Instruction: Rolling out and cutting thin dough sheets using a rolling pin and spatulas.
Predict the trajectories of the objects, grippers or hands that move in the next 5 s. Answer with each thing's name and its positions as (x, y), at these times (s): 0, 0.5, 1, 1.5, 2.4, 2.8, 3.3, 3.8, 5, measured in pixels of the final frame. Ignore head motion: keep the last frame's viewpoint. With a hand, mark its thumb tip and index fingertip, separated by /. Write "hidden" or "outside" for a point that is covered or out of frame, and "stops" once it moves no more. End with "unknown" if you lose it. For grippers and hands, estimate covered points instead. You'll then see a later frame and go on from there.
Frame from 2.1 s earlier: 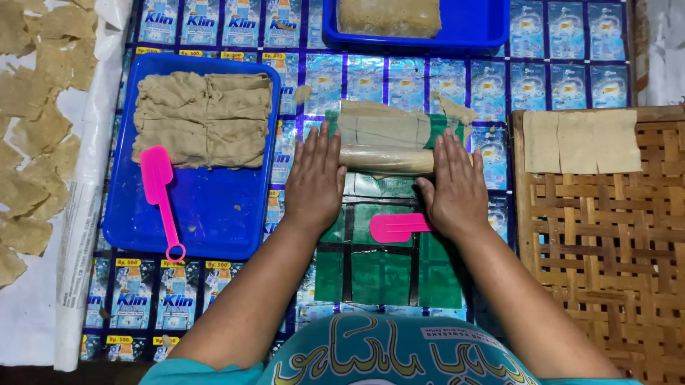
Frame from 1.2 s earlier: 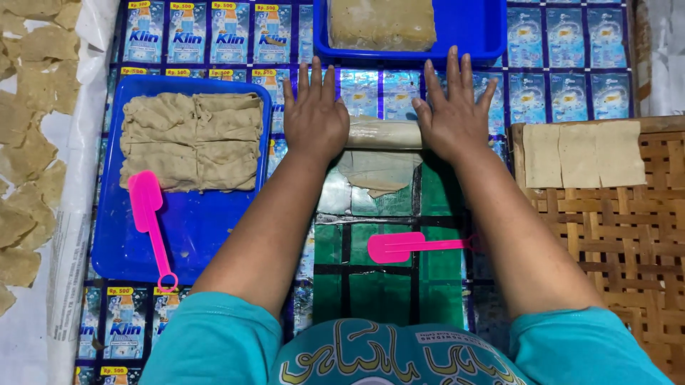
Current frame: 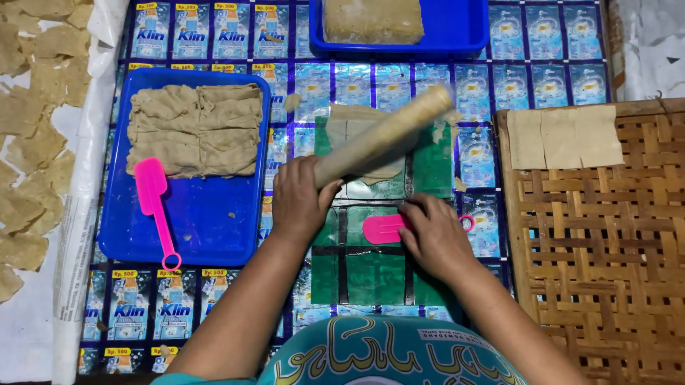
pale rolling pin: (375, 142) (308, 128) stops
pink plastic spatula: (412, 227) (417, 220) (428, 206) (416, 201) (413, 165) (413, 145) (359, 203) (357, 203) (357, 144)
left hand: (344, 187)/(319, 161) (315, 182)/(317, 161) (322, 195)/(318, 164) stops
right hand: (401, 232)/(402, 209) (411, 223)/(414, 192) (428, 229)/(436, 207) (414, 197)/(423, 199) (413, 161)/(421, 164) (413, 144)/(421, 145) (361, 204)/(370, 197) (360, 205)/(369, 196) (358, 144)/(368, 135)

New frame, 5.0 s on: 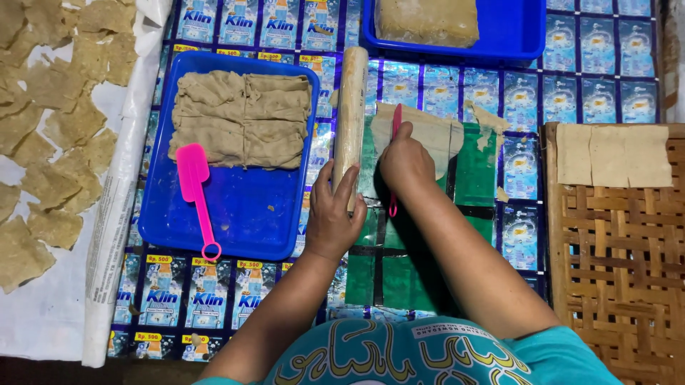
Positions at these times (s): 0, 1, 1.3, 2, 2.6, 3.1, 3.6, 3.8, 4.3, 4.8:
pink plastic spatula: (396, 148) (492, 166) (502, 162) (502, 163) (488, 156) (461, 151) (462, 137) (507, 127) (496, 125) (469, 122)
right hand: (394, 147)/(404, 138) (486, 171)/(473, 155) (489, 164)/(486, 168) (491, 168)/(493, 165) (476, 158)/(478, 162) (446, 154)/(448, 156) (451, 143)/(449, 139) (496, 132)/(495, 128) (488, 130)/(489, 132) (457, 127)/(458, 127)

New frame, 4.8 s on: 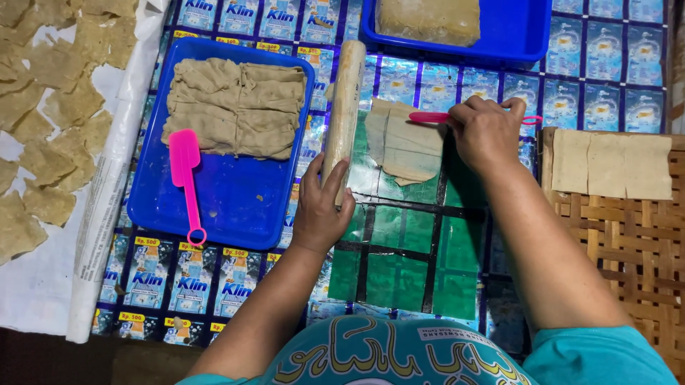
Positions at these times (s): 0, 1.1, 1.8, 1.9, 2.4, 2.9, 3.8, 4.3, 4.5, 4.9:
pink plastic spatula: (467, 119) (497, 134) (469, 101) (482, 107) (498, 190) (465, 202) (486, 199) (492, 174) (485, 185) (476, 186)
thin dough sheet: (414, 137) (414, 137) (414, 137) (414, 137) (414, 137) (414, 137) (414, 137) (433, 142) (418, 128) (410, 128)
left hand: (347, 189)/(349, 159) (347, 190)/(349, 160) (348, 192)/(350, 161) (348, 191)/(350, 161) (351, 191)/(350, 162) (351, 193)/(349, 164) (415, 181)/(412, 149) (432, 152)/(427, 144) (417, 135)/(412, 131) (402, 126)/(399, 122)
right hand: (455, 124)/(456, 124) (478, 131)/(485, 134) (466, 103)/(466, 96) (478, 113)/(483, 97) (493, 186)/(502, 165) (460, 194)/(474, 183) (481, 200)/(468, 194) (483, 171)/(468, 166) (473, 191)/(467, 173) (455, 169)/(450, 154)

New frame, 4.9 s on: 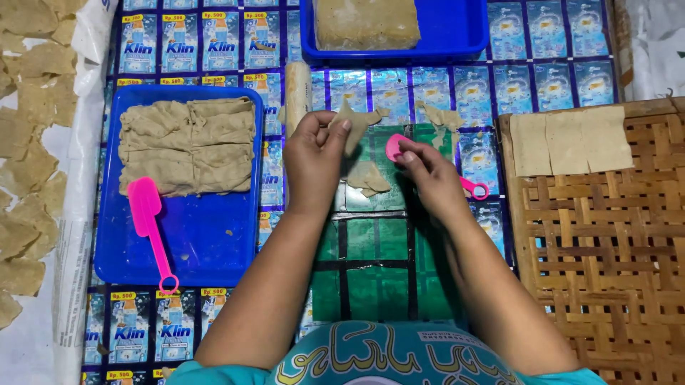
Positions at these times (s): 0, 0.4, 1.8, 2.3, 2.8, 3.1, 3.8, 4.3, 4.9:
thin dough sheet: (351, 126) (404, 165) (629, 118) (629, 123) (630, 126) (628, 127) (627, 130) (617, 126) (617, 126)
left hand: (342, 126)/(339, 122) (377, 147)/(375, 144) (433, 232)/(431, 212) (432, 232)/(432, 212) (433, 231)/(431, 213) (433, 232)/(431, 213) (432, 232)/(431, 214) (431, 232)/(429, 215) (419, 228)/(417, 207)
right hand: (406, 157)/(401, 143) (451, 174)/(437, 162) (655, 138)/(667, 125) (654, 148)/(666, 134) (657, 150)/(656, 138) (647, 151)/(657, 142) (649, 148)/(653, 147) (662, 164)/(665, 152) (431, 173)/(419, 164)

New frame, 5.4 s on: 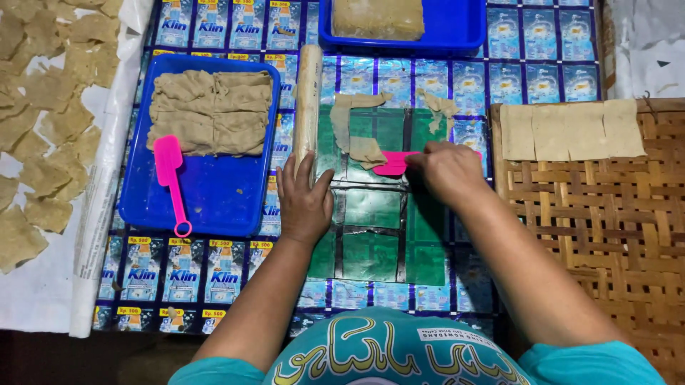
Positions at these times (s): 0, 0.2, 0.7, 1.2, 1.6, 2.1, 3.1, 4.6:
pink plastic spatula: (420, 161) (392, 157) (367, 167) (395, 131) (413, 138) (431, 92) (378, 132) (464, 126)
long dough trimming: (355, 102) (355, 102) (355, 102) (361, 104) (363, 104) (367, 106) (382, 117) (374, 115)
right hand: (422, 161)/(411, 165) (396, 161)/(385, 154) (375, 176)/(362, 167) (399, 137)/(395, 128) (417, 142)/(418, 138) (435, 92)/(435, 91) (376, 132)/(384, 128) (465, 135)/(469, 122)

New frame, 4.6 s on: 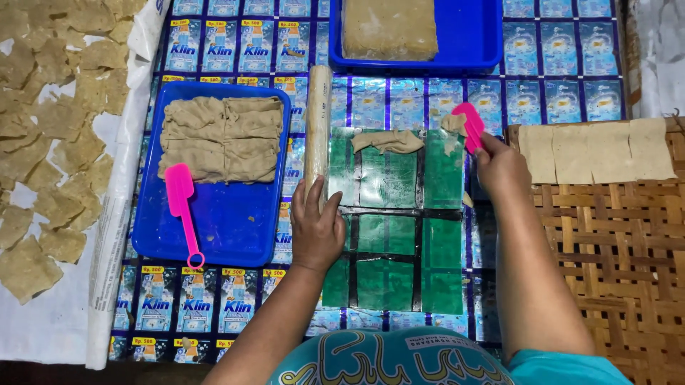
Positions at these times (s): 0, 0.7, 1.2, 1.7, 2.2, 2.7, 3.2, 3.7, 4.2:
pale rolling pin: (317, 139) (317, 139) (317, 139) (317, 139) (317, 139) (317, 139) (317, 139) (328, 139) (389, 153)
pink plastic spatula: (478, 145) (469, 170) (419, 159) (415, 158) (395, 162) (396, 187) (426, 210) (381, 257) (379, 257)
long dough trimming: (387, 141) (387, 141) (387, 141) (376, 141) (391, 142) (401, 142) (408, 143) (401, 136) (401, 136)
small ragged dough scrap: (454, 125) (445, 145) (423, 138) (418, 139) (418, 139) (418, 139) (418, 139) (418, 139) hidden
left hand: (335, 211)/(341, 195) (335, 212)/(341, 196) (335, 212)/(342, 196) (339, 211)/(339, 193) (332, 187)/(310, 152) (352, 156)/(354, 155) (390, 155)/(383, 148) (320, 166)/(306, 132) (374, 163)/(396, 136)
right hand: (479, 154)/(482, 140) (470, 181)/(471, 160) (424, 183)/(422, 147) (423, 184)/(409, 148) (401, 170)/(397, 164) (397, 190)/(392, 182) (427, 218)/(421, 206) (385, 246)/(376, 232) (426, 126)/(429, 110)

